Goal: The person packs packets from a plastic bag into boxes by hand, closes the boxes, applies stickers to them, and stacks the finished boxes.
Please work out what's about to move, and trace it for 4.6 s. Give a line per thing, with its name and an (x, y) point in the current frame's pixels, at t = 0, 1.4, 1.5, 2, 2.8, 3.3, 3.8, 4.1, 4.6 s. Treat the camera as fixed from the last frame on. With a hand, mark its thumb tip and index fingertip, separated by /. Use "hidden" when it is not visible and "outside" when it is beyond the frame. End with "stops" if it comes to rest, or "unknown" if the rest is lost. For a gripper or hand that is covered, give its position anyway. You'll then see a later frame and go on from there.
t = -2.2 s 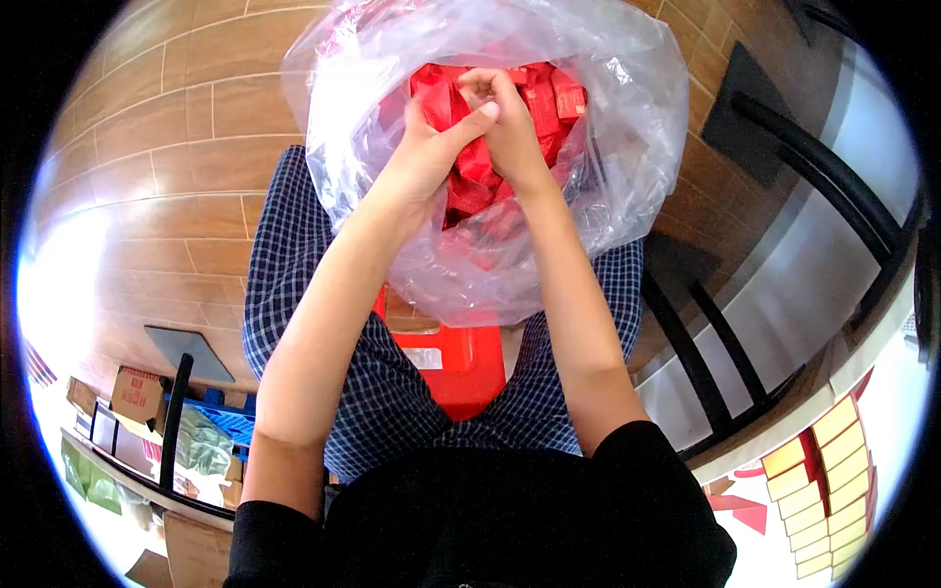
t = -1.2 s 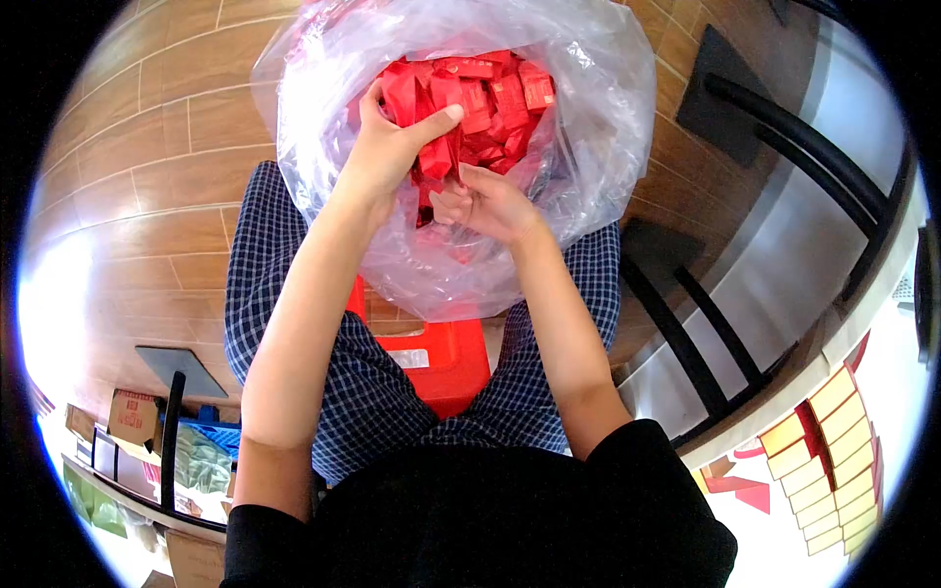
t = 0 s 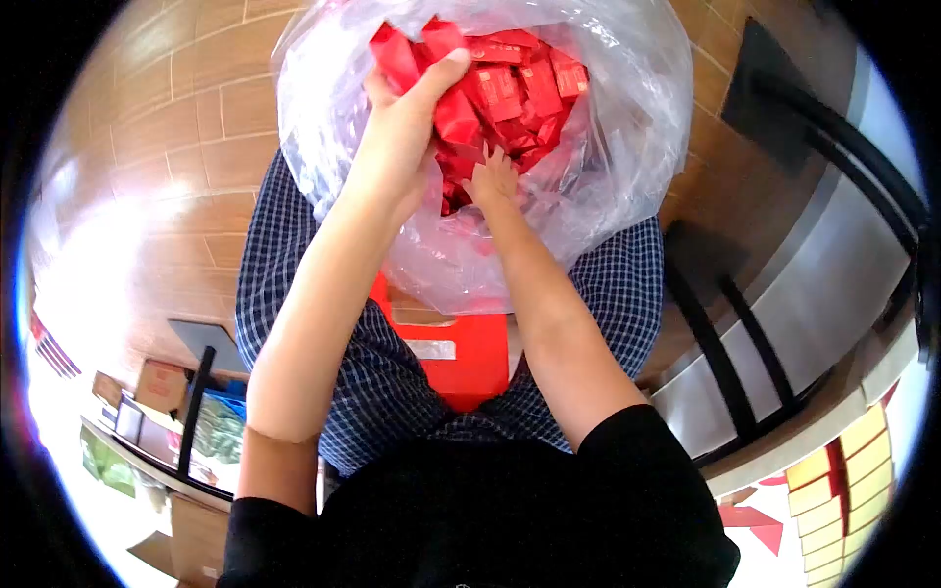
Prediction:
open red and yellow gift box: (747, 522) (747, 522) (747, 522) (747, 522) (747, 522) (747, 522) (693, 509) (695, 524) (694, 532)
bunch of red foil packets: (431, 81) (597, 583) outside (688, 560) (677, 548) (675, 538) (674, 545) (676, 539) (678, 531)
left hand: (458, 55)/(422, 54) (604, 577)/(646, 562) outside (695, 563)/(720, 547) (703, 541)/(707, 533) (705, 527)/(720, 530) (671, 555)/(701, 539) (666, 547)/(701, 539) (651, 545)/(688, 537)
right hand: (464, 183)/(485, 137) (631, 575)/(659, 559) outside/(672, 581) (703, 561)/(717, 545) (695, 540)/(708, 527) (691, 528)/(697, 518) (697, 534)/(701, 510) (697, 524)/(696, 507) (706, 530)/(699, 504)

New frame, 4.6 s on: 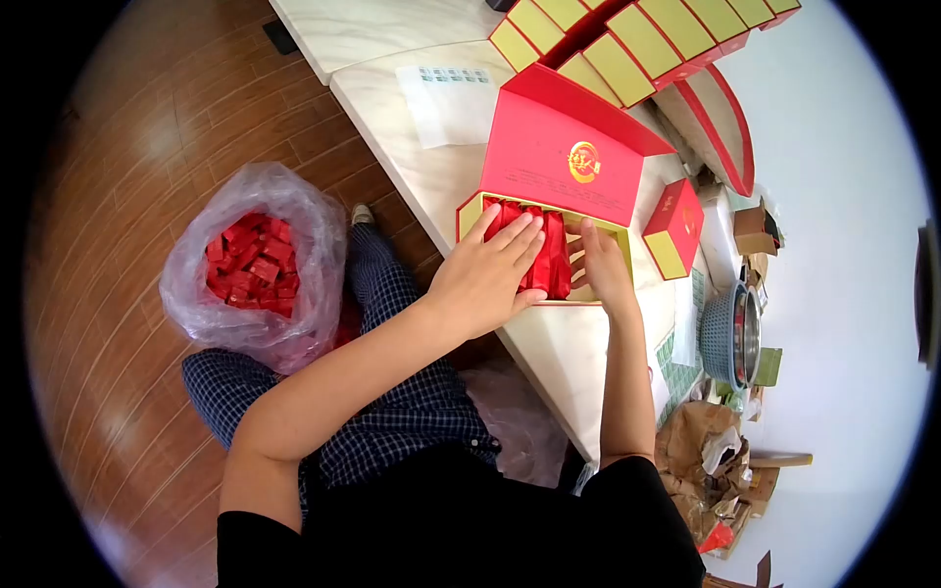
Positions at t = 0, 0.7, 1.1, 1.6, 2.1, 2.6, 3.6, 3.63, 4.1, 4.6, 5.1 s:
clear plastic bag of red packets: (253, 266) (253, 266) (253, 266) (247, 277) (228, 236) (235, 265) (240, 284) stops
open red and yellow gift box: (559, 228) (533, 232) (264, 181) stops
bunch of red foil packets: (545, 254) (525, 260) (533, 245) stops
left hand: (541, 295)/(540, 232) (475, 281)/(463, 215) (201, 289)/(193, 278) (204, 292)/(170, 315) (159, 328)/(156, 339) (218, 295)/(221, 288) (185, 266)/(189, 269) (185, 266)/(189, 270) (182, 263)/(186, 271) (195, 258)/(189, 262) (190, 259)/(184, 270)
right hand: (587, 214)/(565, 231) (542, 225)/(560, 212) (260, 329)/(243, 274) (286, 319)/(285, 315) (252, 250)/(259, 247) (268, 381)/(273, 377) (258, 324)/(261, 291) (256, 323)/(261, 292) (253, 292)/(250, 281) (217, 276)/(220, 254) (268, 322)/(267, 313)

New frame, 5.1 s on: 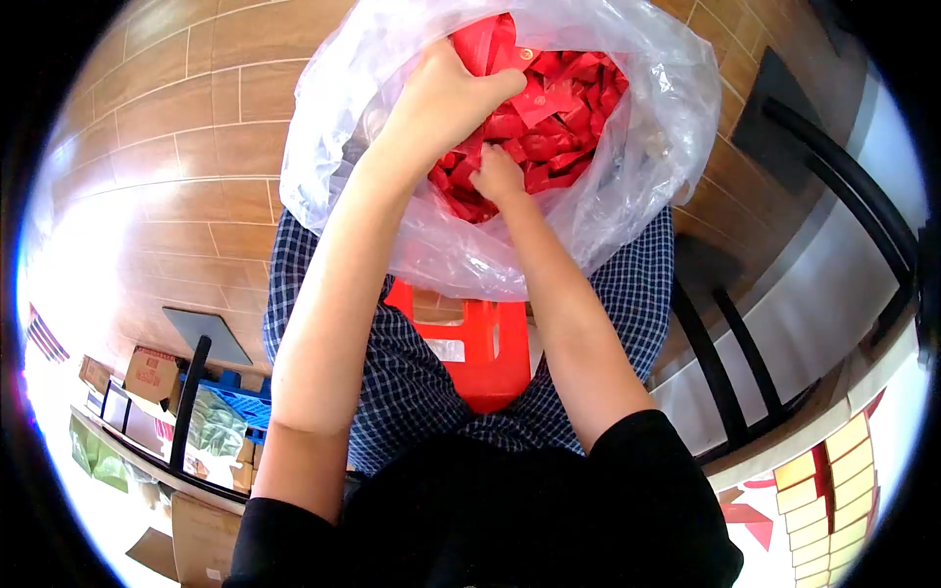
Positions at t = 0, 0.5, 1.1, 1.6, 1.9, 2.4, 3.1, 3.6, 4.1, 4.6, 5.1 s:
open red and yellow gift box: (743, 514) (743, 514) (743, 514) (743, 514) (743, 514) (743, 514) (743, 514) (743, 514) (743, 514) (743, 514) (692, 492)
bunch of red foil packets: (482, 56) (492, 57) (551, 102) (481, 44) (534, 47) (610, 395) (509, 512) (667, 571) (675, 522) (672, 517) (678, 501)
left hand: (510, 75)/(455, 42) (528, 61)/(508, 36) (603, 103)/(578, 70) outside (583, 23)/(536, 8) (641, 452)/(662, 349) (525, 522)/(533, 481) (670, 582)/(697, 566) (690, 530)/(705, 516) (689, 517)/(706, 519) (674, 552)/(704, 546)
right hand: (476, 172)/(483, 153) (612, 165)/(594, 144) (595, 140)/(567, 124) (519, 100)/(535, 103) (591, 136)/(588, 134) (685, 357)/(687, 352) (532, 513)/(536, 481) (675, 576)/(694, 564) (695, 526)/(702, 506) (693, 516)/(697, 515) (698, 515)/(693, 499)

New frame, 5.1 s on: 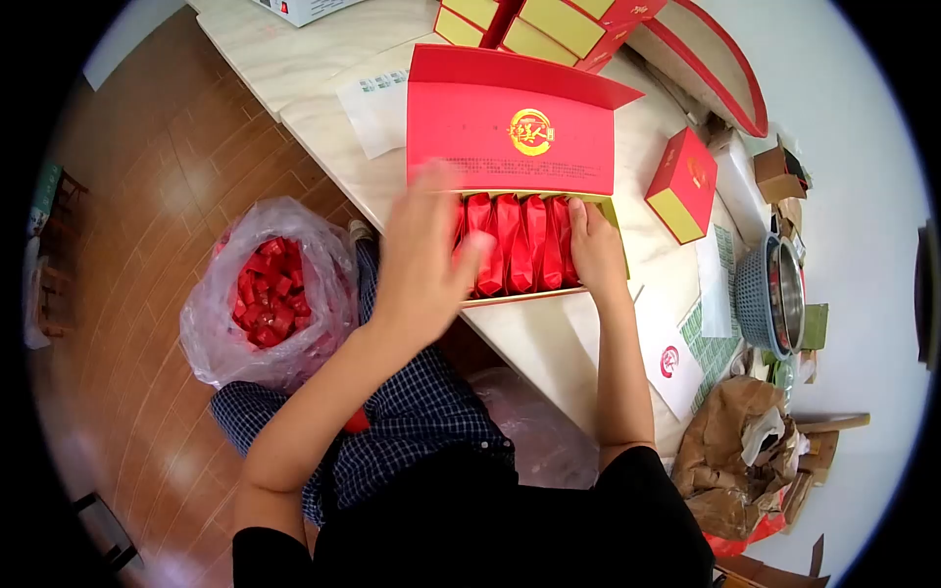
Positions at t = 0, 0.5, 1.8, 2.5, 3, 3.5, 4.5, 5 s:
open red and yellow gift box: (520, 220) (485, 216) hidden (178, 258) stops
bunch of red foil packets: (544, 243) (522, 240) hidden hidden hidden hidden hidden hidden
bunch of red foil packets: hidden hidden hidden (278, 279) (223, 287) (215, 299) (220, 295) (233, 286)
left hand: (480, 241)/(453, 179) (466, 253)/(417, 202) (196, 290)/(197, 284) (192, 298)/(193, 290) (209, 278)/(224, 286) (203, 285)/(217, 278) (216, 279)/(231, 291) (226, 273)/(232, 278)
right hand: (576, 199)/(573, 214) (518, 192)/(547, 183) (266, 301)/(270, 296) (273, 280)/(278, 277) (234, 292)/(226, 281) (247, 265)/(241, 255) (223, 312)/(222, 304) (281, 315)/(281, 296)

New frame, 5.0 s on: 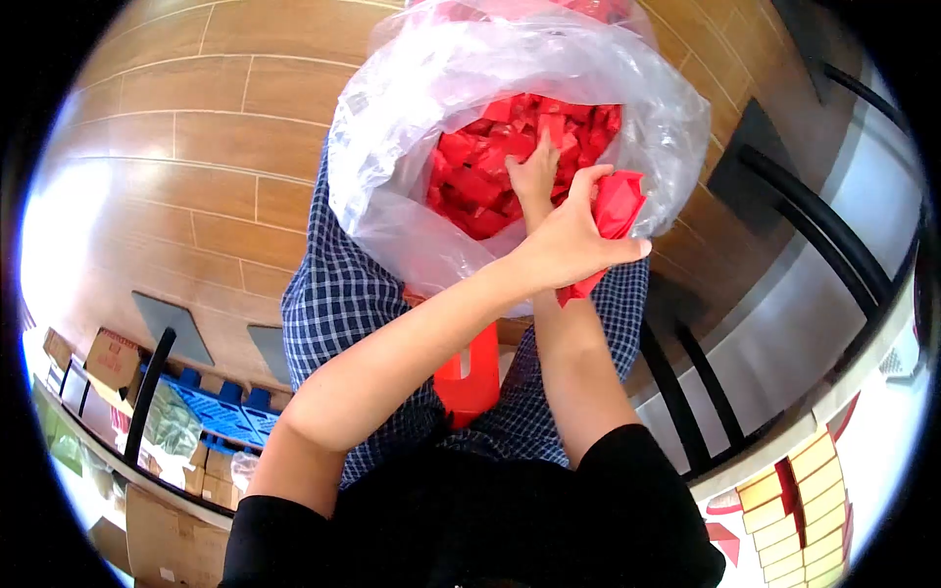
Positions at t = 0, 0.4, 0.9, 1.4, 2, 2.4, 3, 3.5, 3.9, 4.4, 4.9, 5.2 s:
open red and yellow gift box: (722, 537) (722, 537) (722, 537) (722, 537) (722, 537) (722, 537) (722, 537) (722, 537) (722, 537) (663, 485) (661, 527) (661, 559)
bunch of red foil packets: (606, 228) (558, 170) (608, 217) (582, 163) (593, 175) (642, 452) outside (652, 569) (646, 565) (642, 553) (649, 556) (649, 544)
left hand: (647, 251)/(605, 169) (591, 157)/(512, 127) (633, 243)/(582, 150) (621, 182)/(543, 114) (632, 161)/(562, 103) (660, 442)/(665, 358) outside/(675, 583) (663, 552)/(688, 534) (666, 543)/(678, 530) (668, 537)/(678, 536) (662, 559)/(689, 547) (655, 567)/(683, 547)
right hand: (509, 156)/(537, 137) (597, 175)/(600, 161) (595, 245)/(588, 225) (515, 112)/(520, 106) (626, 186)/(618, 183) (685, 390)/(690, 381) outside/(666, 586) (671, 550)/(678, 536) (668, 548)/(663, 538) (661, 525)/(657, 523) (668, 540)/(668, 521) (673, 529)/(680, 515)

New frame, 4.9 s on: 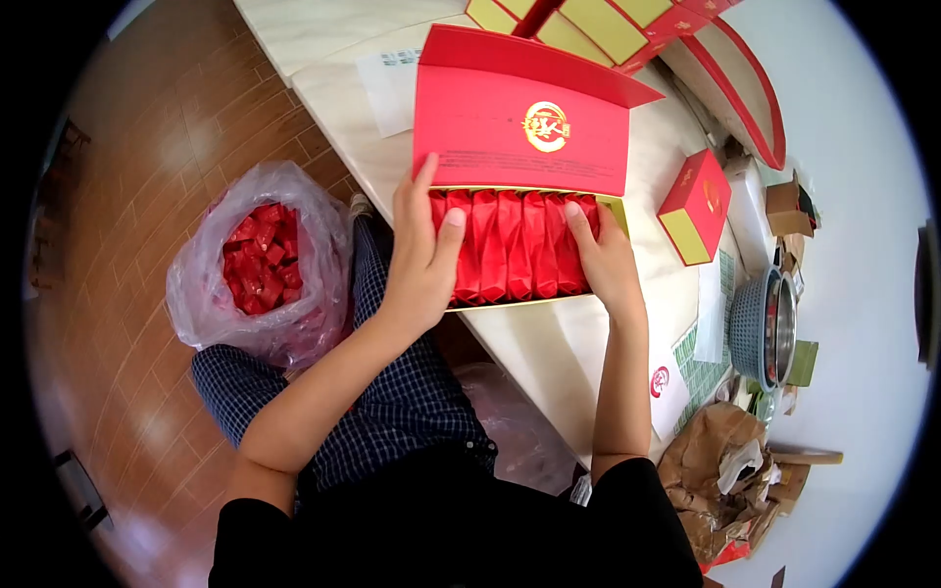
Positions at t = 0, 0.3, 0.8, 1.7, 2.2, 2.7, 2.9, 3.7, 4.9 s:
pair of red foil packets: hidden hidden hidden hidden hidden (257, 219) (254, 221) (258, 343) (325, 446)
left hand: (460, 211)/(430, 159) (435, 226)/(410, 175) (201, 269)/(201, 257) (181, 243)/(180, 237) (177, 243)/(177, 236) (186, 233)/(199, 227) (198, 244)/(228, 237) (262, 350)/(232, 297) (325, 456)/(336, 393)
right hand: (569, 203)/(584, 209) (565, 196)/(589, 187) (245, 247)/(237, 222) (244, 248)/(246, 235) (236, 244)/(242, 234) (261, 216)/(267, 216) (260, 233)/(264, 217) (277, 378)/(273, 324) (311, 424)/(291, 387)

